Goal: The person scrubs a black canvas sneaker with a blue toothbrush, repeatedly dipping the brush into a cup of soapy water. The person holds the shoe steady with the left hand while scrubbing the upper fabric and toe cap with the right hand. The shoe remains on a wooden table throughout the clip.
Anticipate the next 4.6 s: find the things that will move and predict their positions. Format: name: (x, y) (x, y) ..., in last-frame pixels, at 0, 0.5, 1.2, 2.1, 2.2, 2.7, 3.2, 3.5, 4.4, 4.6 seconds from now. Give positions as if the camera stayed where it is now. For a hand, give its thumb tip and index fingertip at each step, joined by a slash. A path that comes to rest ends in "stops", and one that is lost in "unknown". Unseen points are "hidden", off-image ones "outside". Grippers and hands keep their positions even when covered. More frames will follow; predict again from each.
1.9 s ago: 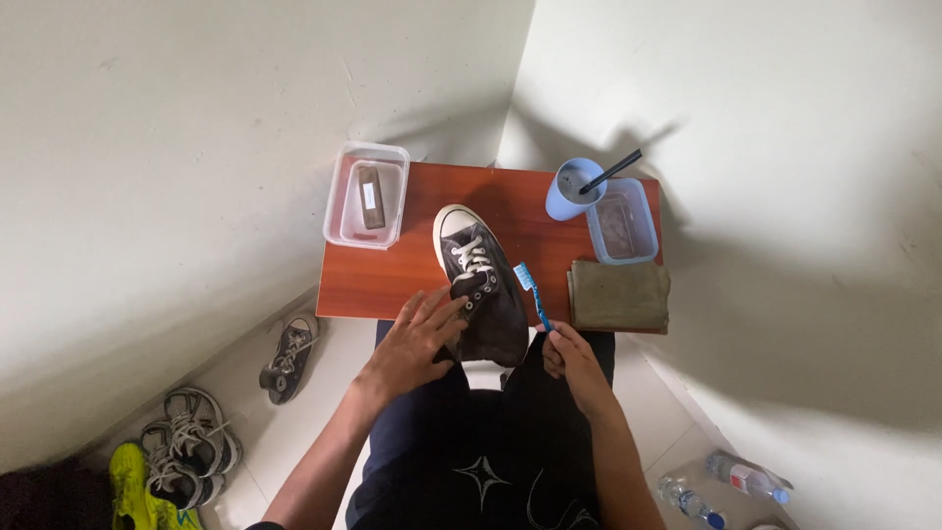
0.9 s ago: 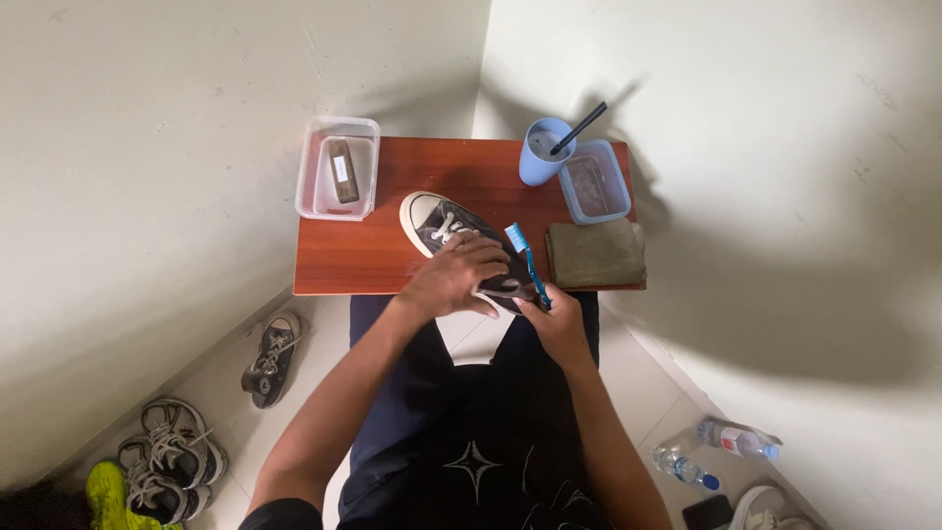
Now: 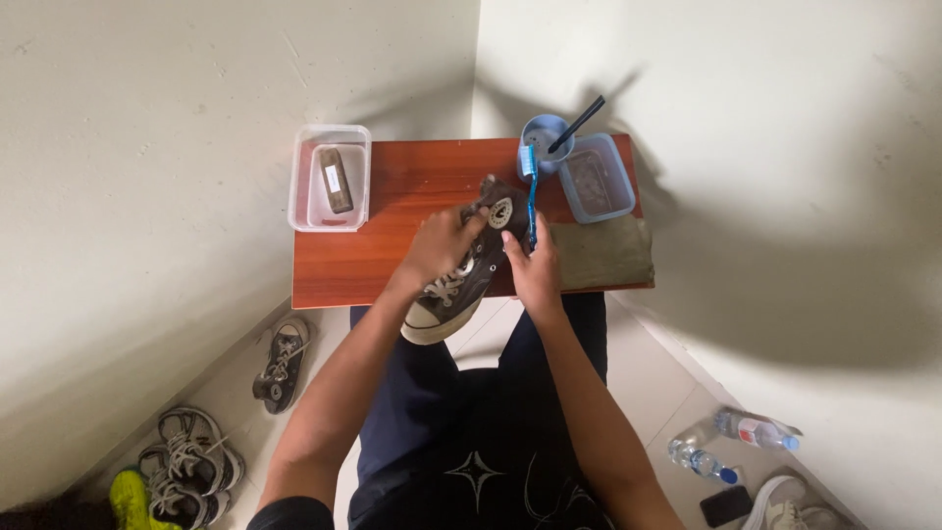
black canvas high-top sneaker: (464, 268) (462, 265) (472, 264) (468, 261) (467, 259) (462, 258) (452, 245) stops
blue toothbrush: (531, 196) (498, 227) (484, 230) (487, 231) (498, 243) (499, 257) (498, 250) (484, 228) (504, 256) (487, 228)
left hand: (490, 213)/(480, 226) (454, 209)/(443, 197) (501, 266)/(479, 238) (483, 273)/(478, 246) (481, 277)/(478, 251) (476, 274)/(480, 249) (464, 255)/(473, 239) stops
right hand: (507, 230)/(537, 208) (508, 263)/(506, 239) (509, 272)/(498, 235) (524, 270)/(501, 236) (535, 280)/(513, 249) (524, 290)/(510, 263) (520, 284)/(511, 260) (506, 265)/(495, 235) (533, 295)/(518, 264) (512, 272)/(500, 237)

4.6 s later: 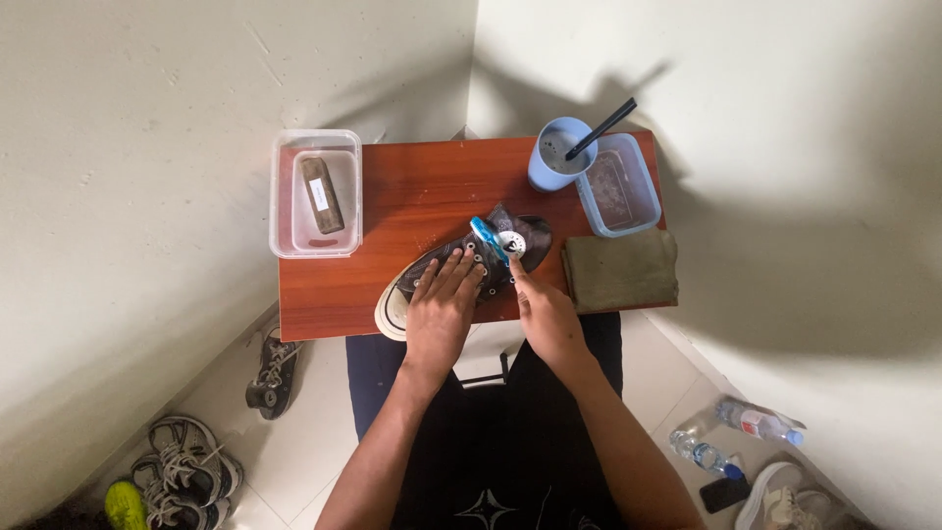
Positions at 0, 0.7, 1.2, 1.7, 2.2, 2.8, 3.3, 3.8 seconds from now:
blue toothbrush: (497, 247) (497, 274) (495, 249) (523, 250) (541, 258) (545, 257) (511, 276) (492, 268)
right hand: (526, 296)/(512, 258) (531, 309)/(506, 273) (524, 294)/(506, 256) (549, 302)/(539, 263) (561, 310)/(554, 273) (564, 309)/(559, 273) (536, 325)/(524, 288) (525, 313)/(509, 276)

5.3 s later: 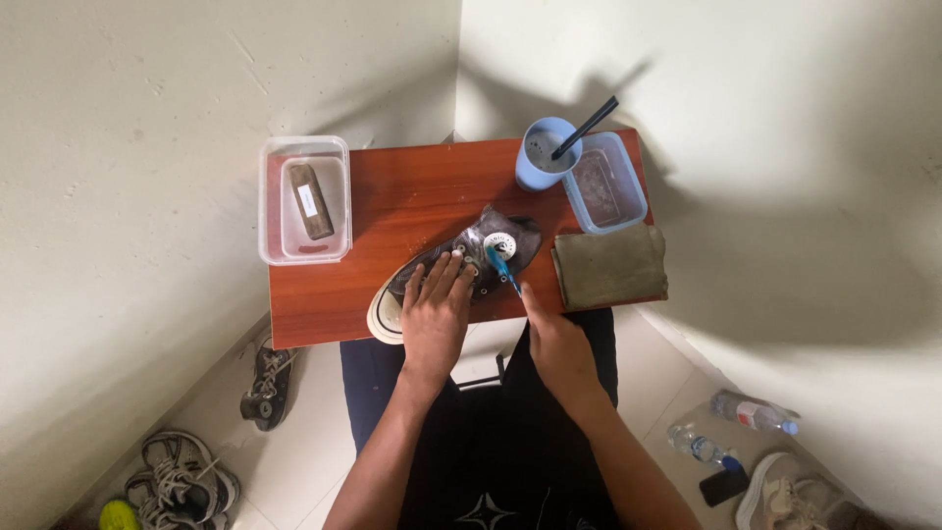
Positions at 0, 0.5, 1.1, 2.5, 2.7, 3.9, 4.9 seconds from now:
blue toothbrush: (509, 278) (516, 286) (538, 264) (485, 261) (512, 286) (537, 258) (508, 283)
right hand: (537, 326)/(524, 285) (548, 337)/(532, 297) (564, 311)/(552, 274) (510, 279)/(514, 286) (536, 303)/(553, 325) (552, 285)/(566, 303) (529, 295)/(544, 330)

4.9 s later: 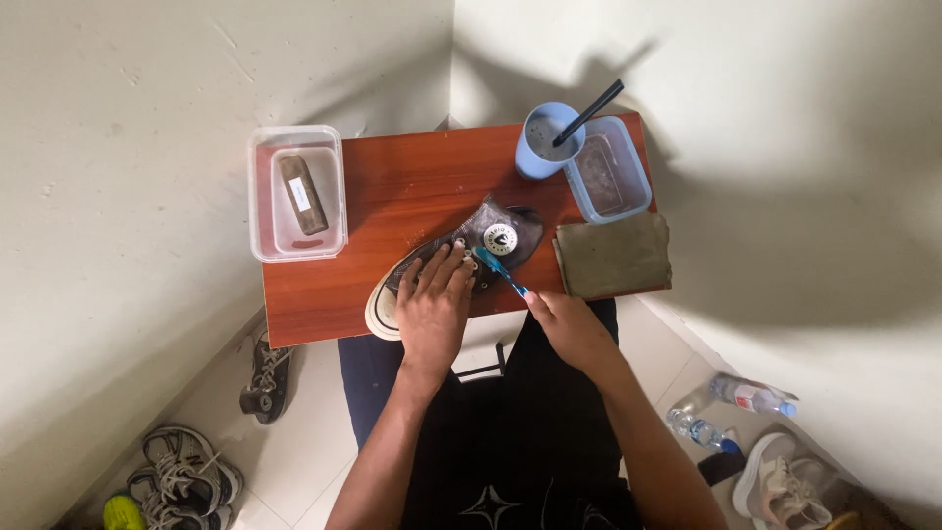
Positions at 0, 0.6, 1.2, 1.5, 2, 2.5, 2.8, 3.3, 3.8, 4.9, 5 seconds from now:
blue toothbrush: (506, 277) (509, 287) (497, 280) (483, 261) (516, 275) (520, 282) (551, 244) (569, 142) (575, 197) (524, 236) (530, 240)
left hand: (471, 277)/(471, 265) (472, 278)/(471, 265) (470, 282)/(465, 271) (469, 280)/(464, 275) (470, 278)/(467, 275) (476, 276)/(469, 272) (502, 261)/(493, 246) (558, 212)/(554, 178) (494, 225)/(497, 192) (492, 237)/(490, 206) (482, 233)/(488, 219)
right hand: (528, 289)/(543, 324) (532, 304)/(550, 345) (519, 291)/(540, 330) (500, 269)/(517, 301) (529, 296)/(550, 324) (544, 294)/(561, 333) (572, 266)/(573, 268) (592, 148)/(599, 169) (598, 227)/(595, 236) (540, 266)/(529, 269) (551, 270)/(541, 276)

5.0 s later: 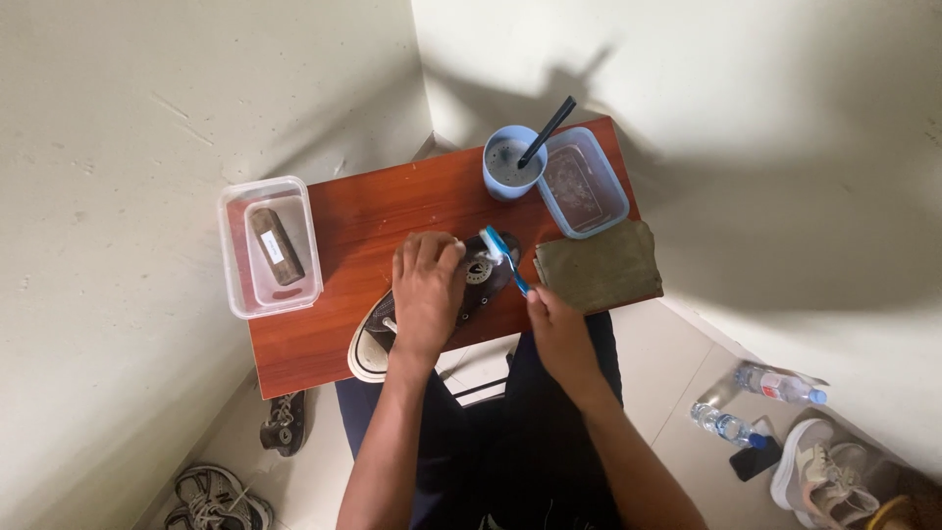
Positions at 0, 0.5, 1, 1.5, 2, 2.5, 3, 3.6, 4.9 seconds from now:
blue toothbrush: (511, 265) (509, 291) (500, 296) (490, 294) (498, 302) (488, 301) (496, 285) (547, 286) (521, 266)
left hand: (458, 266)/(461, 253) (475, 292)/(467, 289) (474, 296)/(463, 304) (481, 298)/(452, 284) (473, 303)/(454, 285) (475, 303)/(456, 282) (473, 299)/(463, 279) (461, 278)/(462, 268) (486, 293)/(475, 291)
right hand: (533, 295)/(527, 299) (539, 308)/(534, 313) (534, 306)/(531, 306) (517, 322)/(515, 318) (520, 334)/(523, 326) (507, 335)/(509, 325) (518, 317)/(526, 320) (580, 314)/(565, 338) (539, 291)/(545, 305)

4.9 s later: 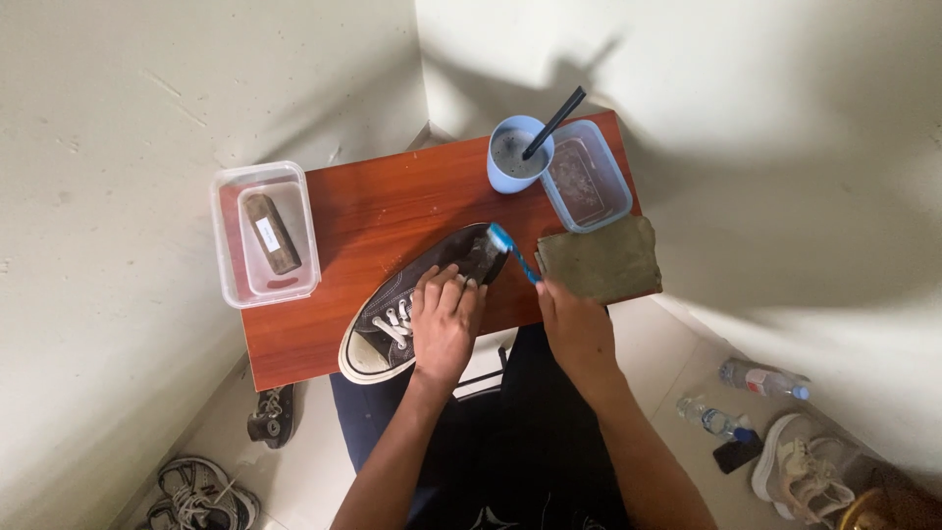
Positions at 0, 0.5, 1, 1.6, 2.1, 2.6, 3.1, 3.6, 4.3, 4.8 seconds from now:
blue toothbrush: (520, 258) (538, 271) (525, 256) (512, 251) (535, 297) (515, 311) (528, 312) (529, 292) (513, 288) (531, 274)
left hand: (485, 284)/(474, 282) (484, 285)/(472, 285) (483, 289)/(476, 288) (486, 291)/(478, 290) (490, 292)/(480, 296) (492, 296)/(480, 301) (492, 298)/(466, 290) (496, 304)/(471, 291) (484, 290)/(458, 271) (468, 246)/(459, 251)
right hand: (538, 284)/(543, 298) (560, 297)/(564, 297) (556, 279)/(553, 277) (538, 269)/(540, 269) (567, 323)/(566, 317) (550, 346)/(551, 319) (549, 334)/(545, 333) (556, 310)/(555, 343) (552, 304)/(557, 327) (551, 286)/(564, 301)

